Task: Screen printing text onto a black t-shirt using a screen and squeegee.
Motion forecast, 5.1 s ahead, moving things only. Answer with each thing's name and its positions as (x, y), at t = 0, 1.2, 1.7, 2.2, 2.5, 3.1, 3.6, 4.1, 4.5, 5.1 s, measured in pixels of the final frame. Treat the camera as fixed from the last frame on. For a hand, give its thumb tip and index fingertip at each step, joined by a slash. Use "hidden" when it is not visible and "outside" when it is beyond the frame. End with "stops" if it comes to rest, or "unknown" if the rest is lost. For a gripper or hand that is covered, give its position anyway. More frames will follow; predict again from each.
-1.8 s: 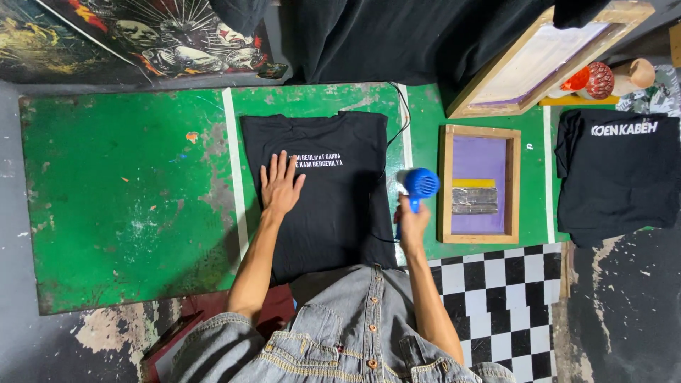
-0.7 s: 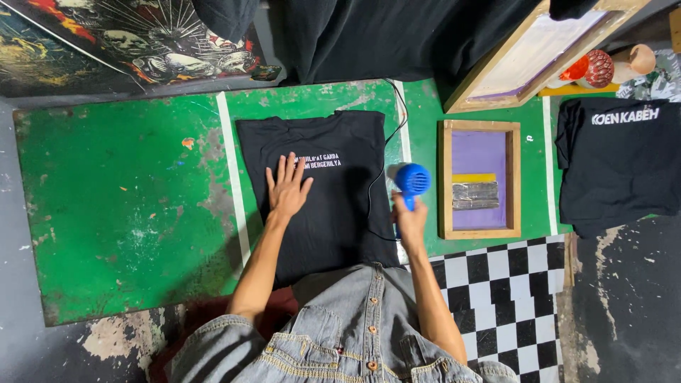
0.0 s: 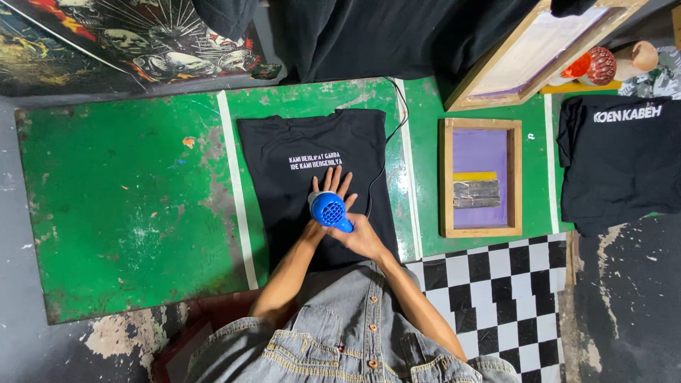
blue and white hair dryer: (328, 210) (330, 215) (446, 182) (355, 199) (357, 199) (480, 196) (351, 206) (409, 181) (436, 143) (429, 97)
left hand: (355, 195)/(351, 173) (355, 197)/(353, 175) (320, 170)/(314, 150) (360, 199)/(356, 169) (352, 189)/(353, 169) (313, 176)/(306, 157) (353, 186)/(350, 164) (372, 198)/(363, 179) (378, 195)/(369, 177) (377, 193)/(370, 174)
right hand: (326, 229)/(339, 234) (327, 233)/(338, 239) (423, 190)/(421, 201) (345, 218)/(353, 227) (348, 216)/(356, 225) (456, 196)/(450, 203) (344, 225)/(352, 229) (399, 200)/(405, 205) (432, 158)/(438, 160) (425, 112)/(434, 110)

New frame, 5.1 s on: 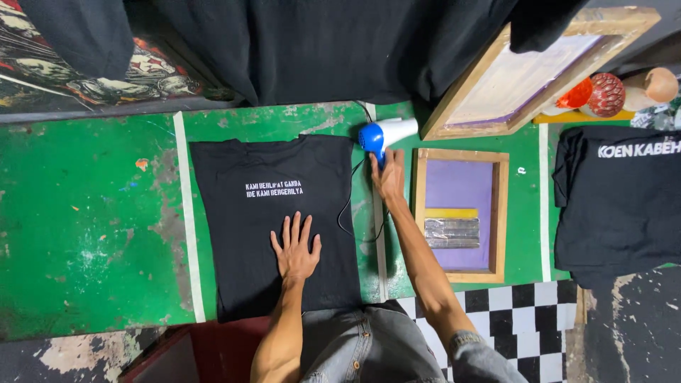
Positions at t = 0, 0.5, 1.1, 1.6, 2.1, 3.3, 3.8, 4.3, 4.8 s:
blue and white hair dryer: (378, 136) (381, 107) (387, 97) (380, 99) stops
wooden frame with purple screen: (459, 214) (459, 214) (459, 214) (459, 214) (459, 214) (429, 218) (427, 217) (431, 210) (443, 215)
left hand: (317, 235)/(310, 215) (317, 233)/(309, 213) (317, 229)/(310, 209) (318, 230)/(310, 211) (319, 230)/(310, 210) (423, 246)/(411, 222) (425, 238)/(404, 219) (416, 247)/(402, 226) (423, 260)/(412, 233)
right hand: (370, 154)/(382, 151) (372, 125)/(388, 119) (367, 143)/(400, 116) (370, 180)/(388, 157) (379, 284)/(394, 268) (482, 259)/(492, 245) (475, 260)/(493, 232) (482, 251)/(495, 227) (497, 260)/(513, 237)

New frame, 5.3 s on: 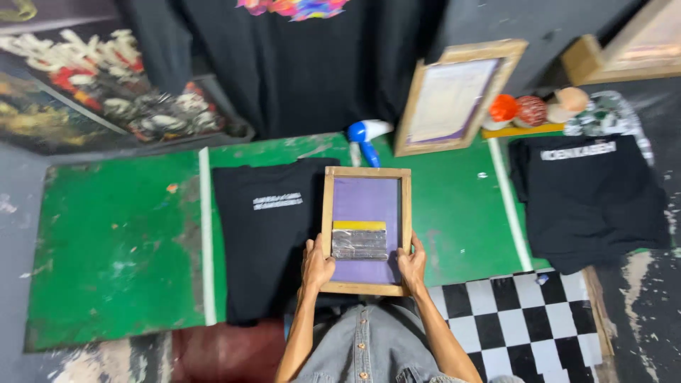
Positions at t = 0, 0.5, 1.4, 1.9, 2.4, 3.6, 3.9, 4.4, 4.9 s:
wooden frame with purple screen: (365, 230) (279, 239) (266, 227) (264, 228) (265, 225) (267, 231) stops
metal squeegee with yellow blade: (359, 240) (280, 252) (272, 245) (269, 218) (269, 211) (270, 206) (272, 245) (275, 261) (269, 218)
left hand: (329, 259)/(320, 237) (249, 274)/(241, 254) (261, 262)/(264, 227) (262, 224)/(264, 201) (262, 217)/(265, 197) (263, 207)/(269, 194) (266, 249)/(269, 232) (267, 269)/(274, 261) (265, 226)/(266, 205)
right hand: (398, 252)/(410, 231) (310, 252)/(318, 229) (297, 237)/(303, 219) stops

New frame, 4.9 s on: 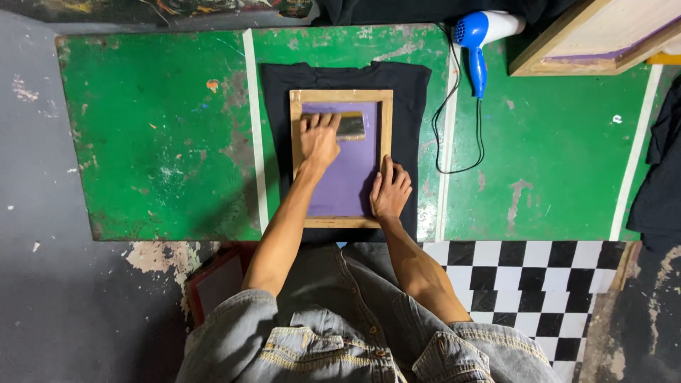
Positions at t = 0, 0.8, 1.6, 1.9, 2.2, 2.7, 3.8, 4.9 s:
metal squeegee with yellow blade: (334, 127) (335, 169) (333, 187) (334, 197) (334, 134) (331, 140) (337, 122) (336, 128)
left hand: (333, 142)/(337, 115) (334, 181)/(340, 164) (331, 199)/(337, 173) (334, 207)/(337, 191) (333, 150)/(339, 136) (331, 157)/(334, 129) (333, 143)/(340, 106) (330, 219)/(325, 204)

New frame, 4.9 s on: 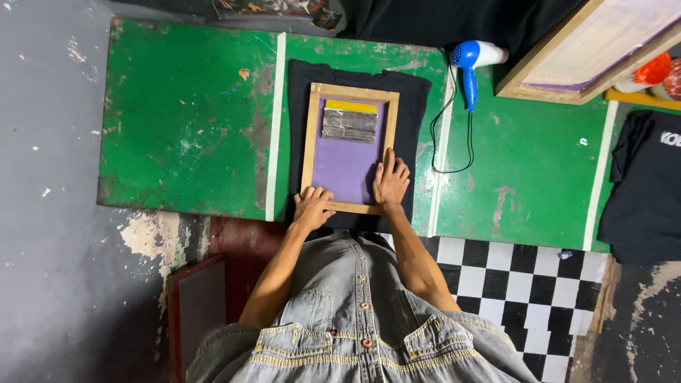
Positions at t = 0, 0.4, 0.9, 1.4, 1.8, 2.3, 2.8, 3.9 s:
wooden frame with purple screen: (349, 149) (350, 156) (349, 157) (347, 162) (345, 163) (346, 157) (345, 152) (349, 149)
metal squeegee with yellow blade: (350, 121) (350, 121) (350, 121) (350, 121) (350, 121) (350, 121) (347, 118) (347, 135)
left hand: (334, 212)/(331, 197) (337, 215)/(333, 203) (333, 218)/(330, 208) (330, 223)/(330, 211) (327, 225)/(326, 212) (331, 211)/(325, 206) (339, 151)/(347, 122) (345, 152)/(352, 132)
right hand: (379, 165)/(390, 148) (364, 212)/(380, 189) (371, 226)/(377, 207) (372, 226)/(375, 211) (363, 225)/(367, 214) (382, 161)/(393, 157) (386, 159)/(391, 155) (393, 158)/(394, 153)

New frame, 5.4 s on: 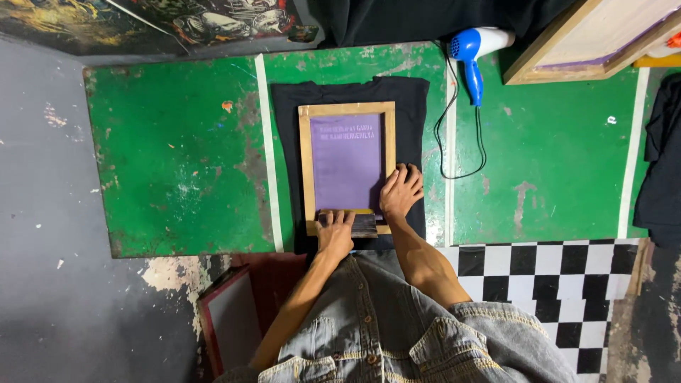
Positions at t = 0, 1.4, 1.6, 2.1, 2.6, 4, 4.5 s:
metal squeegee with yellow blade: (347, 224) (347, 221) (350, 187) (343, 150) (344, 216) (338, 184) (341, 129)
left hand: (346, 238)/(351, 212) (344, 236)/(353, 215) (342, 200)/(353, 187) (345, 170)/(349, 140) (343, 229)/(349, 212) (336, 197)/(343, 175) (339, 152)/(346, 118)

